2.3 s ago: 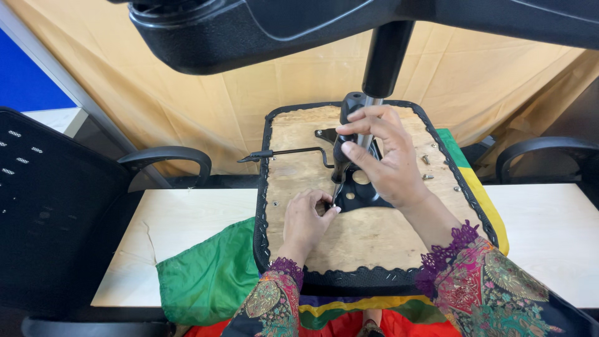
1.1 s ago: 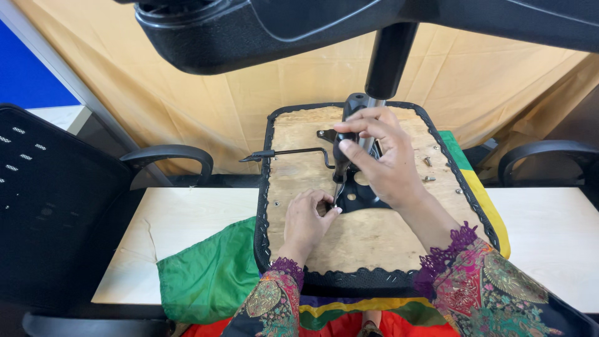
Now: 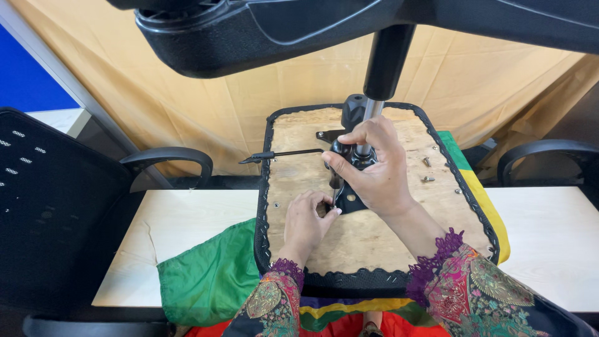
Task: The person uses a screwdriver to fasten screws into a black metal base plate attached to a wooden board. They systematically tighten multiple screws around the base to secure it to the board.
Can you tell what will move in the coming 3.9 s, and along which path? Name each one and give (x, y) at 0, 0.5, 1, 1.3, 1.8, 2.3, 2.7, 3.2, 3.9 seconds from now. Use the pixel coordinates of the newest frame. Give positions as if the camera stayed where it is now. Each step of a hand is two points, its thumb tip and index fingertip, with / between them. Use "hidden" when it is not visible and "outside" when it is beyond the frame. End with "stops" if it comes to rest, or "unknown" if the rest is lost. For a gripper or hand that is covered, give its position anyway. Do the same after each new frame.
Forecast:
right hand: (327, 157)/(346, 145) (332, 149)/(348, 137) (333, 151)/(340, 137) (340, 146)/(349, 133) (324, 154)/(341, 141) (329, 155)/(342, 142) (342, 149)/(334, 136) (329, 158)/(330, 139) (339, 155)/(334, 144)

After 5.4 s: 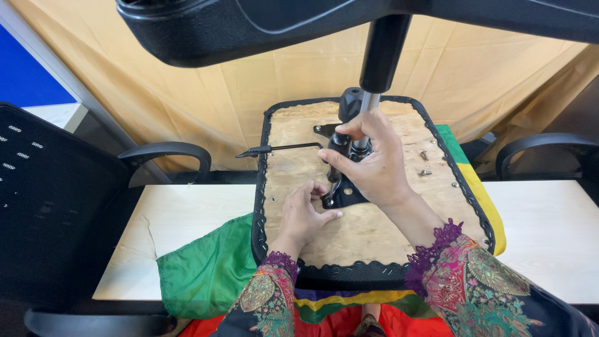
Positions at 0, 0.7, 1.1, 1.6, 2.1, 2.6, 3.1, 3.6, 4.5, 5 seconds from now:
black-handled screwdriver: (336, 167) (347, 166) (500, 147) (436, 190) (439, 194) (453, 210) stops
small metal screw: hidden hidden (387, 163) (387, 163) (387, 163) (387, 163) (392, 160) (412, 182) (413, 196) (412, 194)
left hand: (341, 214)/(322, 194) (342, 213)/(321, 184) (344, 203)/(322, 183) (379, 212)/(370, 199) (375, 218)/(362, 192) (379, 217)/(363, 195) (381, 216)/(367, 196) (376, 215)/(365, 196) stops
right hand: (323, 155)/(343, 134) (344, 167)/(358, 137) (521, 111)/(537, 95) (419, 190)/(429, 172) (419, 188)/(425, 175) (416, 157)/(416, 152) (390, 160)/(392, 155) (414, 184)/(413, 177) (408, 197)/(415, 193) (411, 196)/(411, 190)

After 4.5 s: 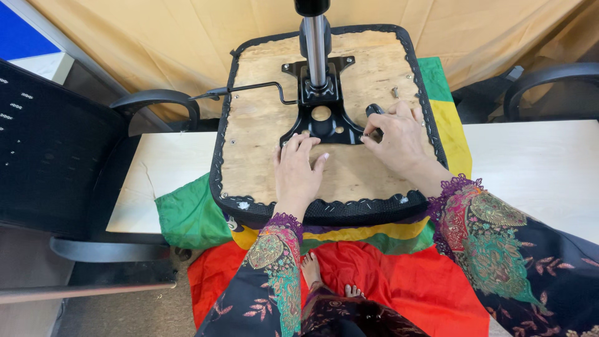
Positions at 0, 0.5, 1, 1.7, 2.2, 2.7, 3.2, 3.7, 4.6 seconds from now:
black-handled screwdriver: (376, 112) (376, 112) (376, 112) (391, 140) (411, 98) (402, 81) (393, 84) (392, 85) (388, 87)
left hand: (326, 157)/(317, 142) (325, 157)/(315, 141) (312, 153)/(300, 129) (368, 144)/(366, 137) (367, 141)/(365, 135) (368, 141)/(364, 136) (368, 141)/(364, 135) (367, 142)/(365, 132) (368, 146)/(364, 133)
right hand: (363, 140)/(369, 135) (366, 139)/(366, 133) (372, 137)/(363, 136) (379, 132)/(386, 115) (402, 84)/(410, 69) (402, 81)/(451, 34) (388, 88)/(431, 37) (388, 84)/(422, 35) (376, 61)/(404, 36)

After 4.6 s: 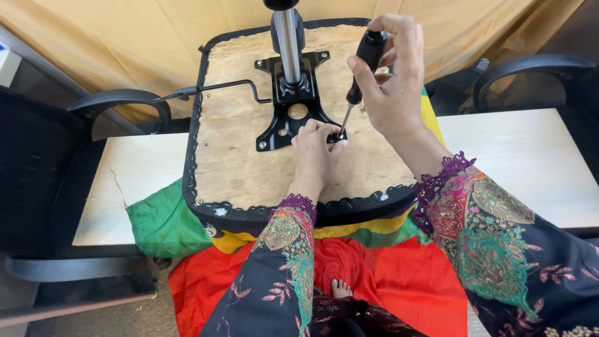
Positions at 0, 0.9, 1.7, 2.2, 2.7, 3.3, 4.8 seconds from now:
black-handled screwdriver: (359, 84) (367, 87) (353, 88) (350, 87) (357, 90) (366, 91) (351, 117)
right hand: (346, 58)/(373, 31) (364, 70)/(390, 35) (356, 68)/(373, 41) (340, 67)/(357, 38) (346, 67)/(367, 40) (360, 62)/(388, 41) (357, 133)/(369, 130)

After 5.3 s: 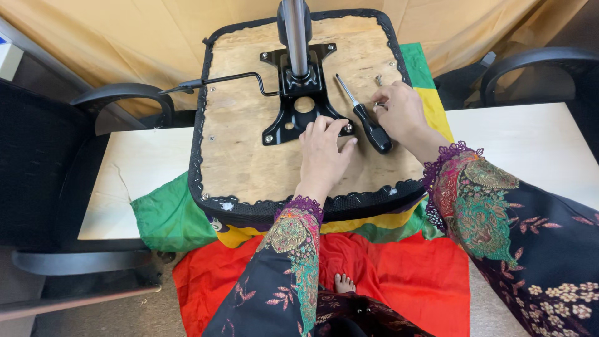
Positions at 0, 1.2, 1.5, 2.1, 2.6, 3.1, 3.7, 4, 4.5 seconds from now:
black-handled screwdriver: (363, 115) (363, 115) (352, 118) (335, 87) (98, 93) outside outside outside outside
small metal screw: (378, 104) (329, 137) (266, 133) (181, 137) (162, 139) (148, 142) stops
left hand: (355, 142)/(347, 124) (329, 133)/(325, 132) (278, 129)/(268, 119) (196, 137)/(191, 131) (194, 139)/(189, 135) (197, 136)/(189, 134) stops
right hand: (378, 110)/(377, 102) (341, 131)/(335, 126) (362, 139)/(372, 116) (375, 81)/(395, 67) (238, 80)/(253, 52) (147, 101)/(157, 64) (139, 98)/(149, 68) (136, 96)/(150, 64) (146, 94)/(156, 64)

